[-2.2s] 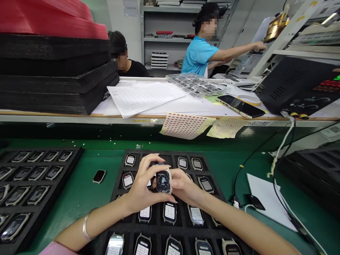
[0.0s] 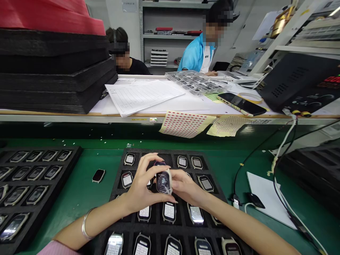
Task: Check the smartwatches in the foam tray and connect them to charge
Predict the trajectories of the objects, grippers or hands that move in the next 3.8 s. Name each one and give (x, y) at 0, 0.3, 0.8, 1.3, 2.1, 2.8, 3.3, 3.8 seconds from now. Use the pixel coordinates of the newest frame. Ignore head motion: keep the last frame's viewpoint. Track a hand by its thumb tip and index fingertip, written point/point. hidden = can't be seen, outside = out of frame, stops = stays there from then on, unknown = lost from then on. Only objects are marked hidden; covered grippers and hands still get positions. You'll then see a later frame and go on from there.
silver smartwatch: (164, 182) (164, 183) (162, 179) (160, 169) (161, 170) (160, 170) (157, 166) (157, 168)
purple smartwatch: hidden (161, 167) (170, 158) (177, 152) (179, 153) (179, 153) (178, 157) (180, 162)
left hand: (175, 199)/(170, 167) (176, 203)/(170, 169) (172, 193)/(165, 165) (169, 183)/(165, 161) (163, 169)/(166, 160) (161, 174)/(164, 161) (161, 164)/(162, 158) (158, 175)/(162, 156)
right hand: (171, 182)/(161, 184) (172, 183)/(161, 185) (171, 178)/(159, 180) (179, 151)/(174, 140) (182, 150)/(178, 139) (182, 150)/(178, 139) (180, 155)/(175, 144) (182, 161)/(176, 146)

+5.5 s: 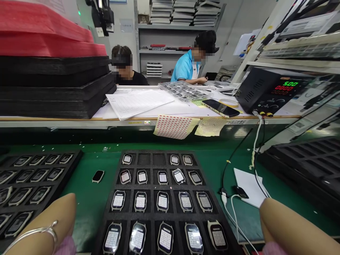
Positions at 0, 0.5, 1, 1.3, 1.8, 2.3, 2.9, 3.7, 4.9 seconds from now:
silver smartwatch: hidden hidden hidden (148, 175) (149, 172) (149, 172) (147, 170) (146, 158) (146, 158)
purple smartwatch: hidden hidden (162, 169) (168, 169) (167, 168) (170, 172) (166, 170) (161, 158) (161, 158)
silver smartwatch: (127, 159) (127, 159) (127, 159) (127, 159) (127, 159) (127, 159) (127, 159) hidden (139, 146)
silver smartwatch: (174, 159) (174, 159) (174, 159) (174, 159) (174, 159) (174, 159) (174, 159) (174, 158) (168, 149)

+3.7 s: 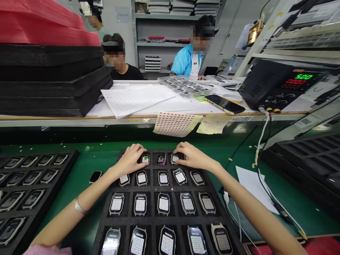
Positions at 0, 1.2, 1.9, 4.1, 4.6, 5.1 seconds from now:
silver smartwatch: hidden (137, 147) (146, 163) hidden hidden (118, 187)
silver smartwatch: (175, 159) (169, 151) (171, 157) hidden (268, 197) (169, 169)
left hand: (147, 162)/(147, 153) (136, 152)/(141, 142) (151, 171)/(151, 152) unknown
right hand: (175, 162)/(172, 154) (168, 159)/(167, 142) (174, 159)/(171, 147) unknown

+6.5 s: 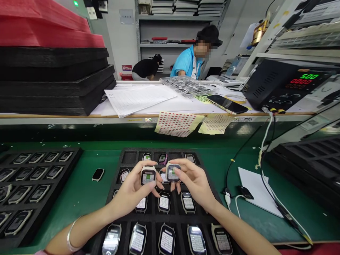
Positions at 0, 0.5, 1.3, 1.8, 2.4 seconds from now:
silver smartwatch: (148, 176) (148, 173) (129, 158) stops
silver smartwatch: (173, 173) (171, 172) (173, 157) stops
left hand: (157, 180)/(158, 164) (158, 179)/(156, 158) (135, 162)/(134, 154) (167, 153)/(168, 147) (131, 171)/(136, 169)
right hand: (175, 168)/(169, 162) (170, 179)/(168, 160) (174, 160)/(170, 152) (112, 202)/(104, 181) (171, 162)/(168, 158)

